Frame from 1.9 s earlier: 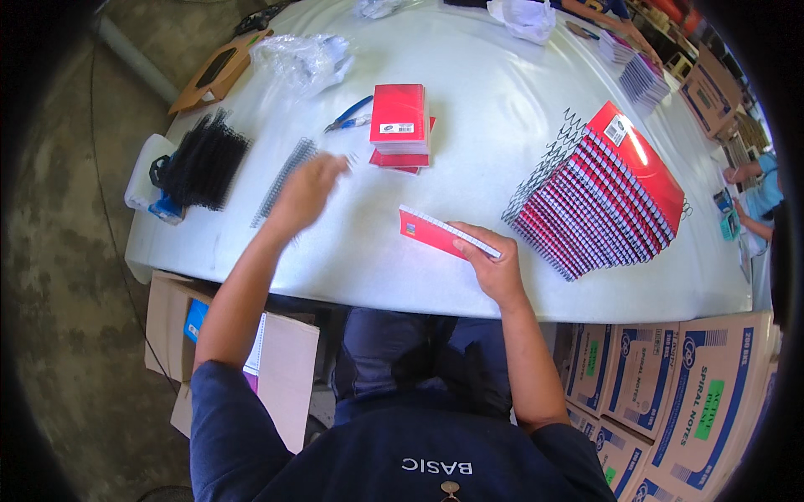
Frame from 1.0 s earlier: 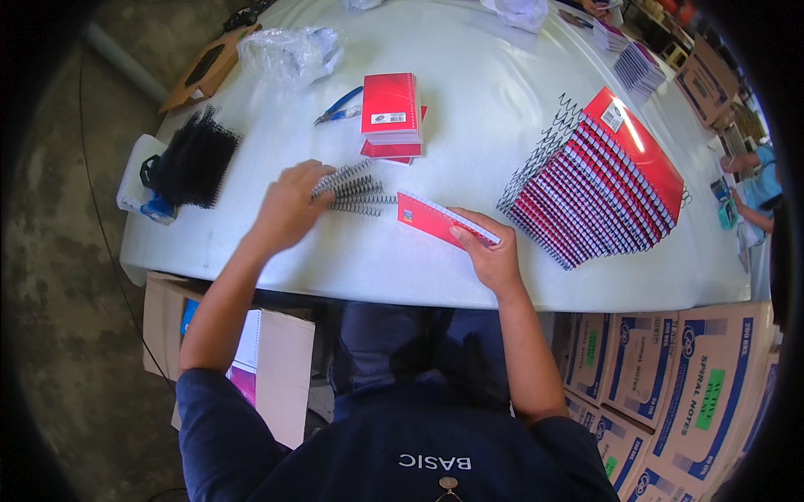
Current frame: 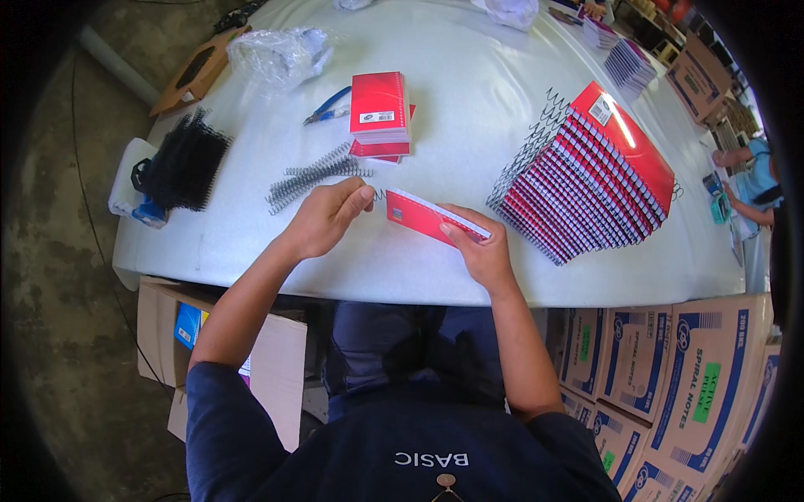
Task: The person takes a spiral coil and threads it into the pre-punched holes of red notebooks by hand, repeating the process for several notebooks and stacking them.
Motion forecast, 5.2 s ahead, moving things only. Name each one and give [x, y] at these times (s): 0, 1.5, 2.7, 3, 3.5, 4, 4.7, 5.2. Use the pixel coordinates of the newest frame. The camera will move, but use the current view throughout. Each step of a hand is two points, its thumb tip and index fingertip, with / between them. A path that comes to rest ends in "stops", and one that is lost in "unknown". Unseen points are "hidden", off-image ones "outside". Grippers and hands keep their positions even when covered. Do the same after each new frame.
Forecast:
red punched notebook: [435, 218] [425, 229] [419, 232] [420, 233] [421, 233] [407, 255] [396, 304] [397, 292]
black spiral coil: [373, 195] [365, 205] [364, 208] [365, 211] [369, 212] [361, 236] [332, 260] [362, 273]
left hand: [372, 192]/[362, 212] [382, 210]/[388, 190] [379, 214]/[378, 196] [366, 223]/[368, 212] [374, 227]/[380, 203] [408, 272]/[351, 188] [411, 353]/[382, 277] [430, 343]/[423, 295]
right hand: [445, 226]/[440, 208] [437, 235]/[431, 218] [432, 240]/[424, 221] [431, 242]/[423, 224] [431, 241]/[424, 222] [425, 261]/[411, 240] [407, 306]/[393, 287] [403, 301]/[399, 257]

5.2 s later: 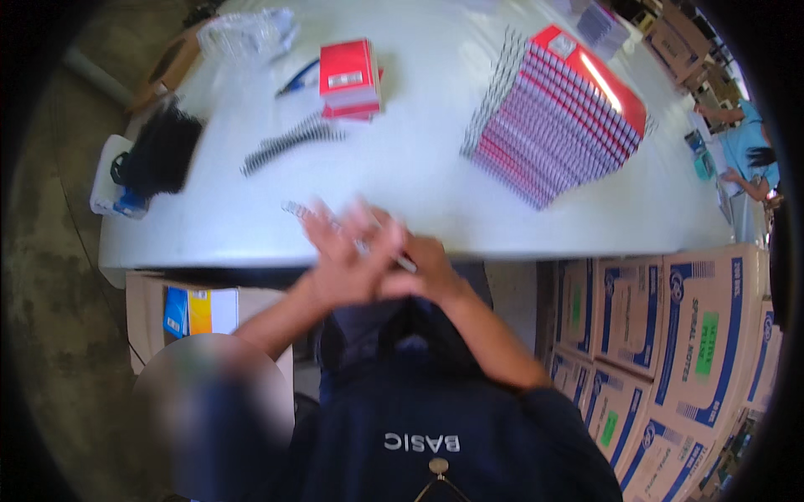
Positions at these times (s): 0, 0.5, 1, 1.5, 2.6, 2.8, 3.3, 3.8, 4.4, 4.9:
red punched notebook: [377, 248] [375, 226] [371, 228] [375, 226] outside [630, 96] [603, 79] stops
black spiral coil: [339, 230] [357, 220] [365, 220] [367, 218] outside [632, 79] [613, 68] stops
left hand: [414, 294]/[401, 239] [397, 239]/[403, 220] [396, 238]/[395, 214] [398, 229]/[395, 207] [630, 31]/outside [601, 84]/[602, 59] [505, 11]/[493, 21] [390, 267]/[388, 250] [403, 247]/[399, 233] [410, 259]/[405, 246]
right hand: [383, 254]/[375, 209] [377, 238]/[390, 189] [377, 235]/[375, 221] [380, 231]/[376, 216] [686, 167]/[690, 159] [661, 146]/[664, 129] [635, 157]/[649, 142] [473, 251]/[466, 253] [442, 238]/[440, 241] [511, 277]/[509, 272]

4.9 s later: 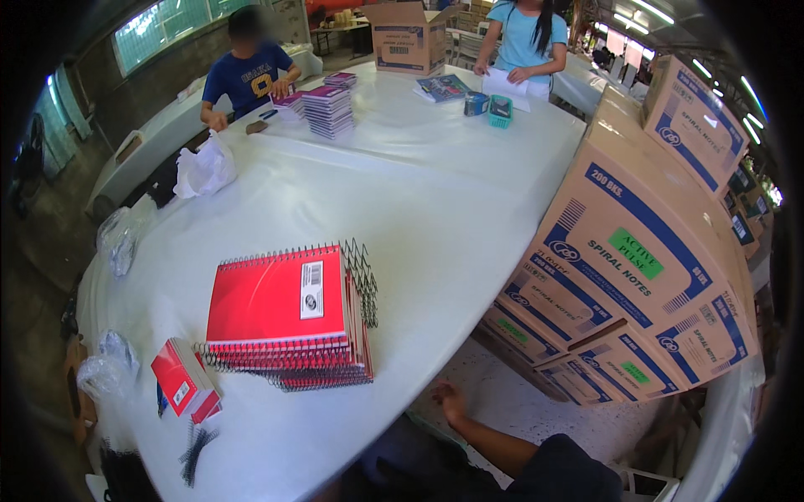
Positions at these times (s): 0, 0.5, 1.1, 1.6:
red punched notebook: [173, 378] [173, 378] [219, 425] [291, 435]
black spiral coil: hidden hidden outside [256, 477]
left hand: [349, 448]/[339, 441] outside [229, 480]/[208, 471] [268, 465]/[266, 458]
right hand: [437, 388]/[433, 385] [279, 463]/[264, 462] [234, 449]/[220, 444] [282, 440]/[273, 422]

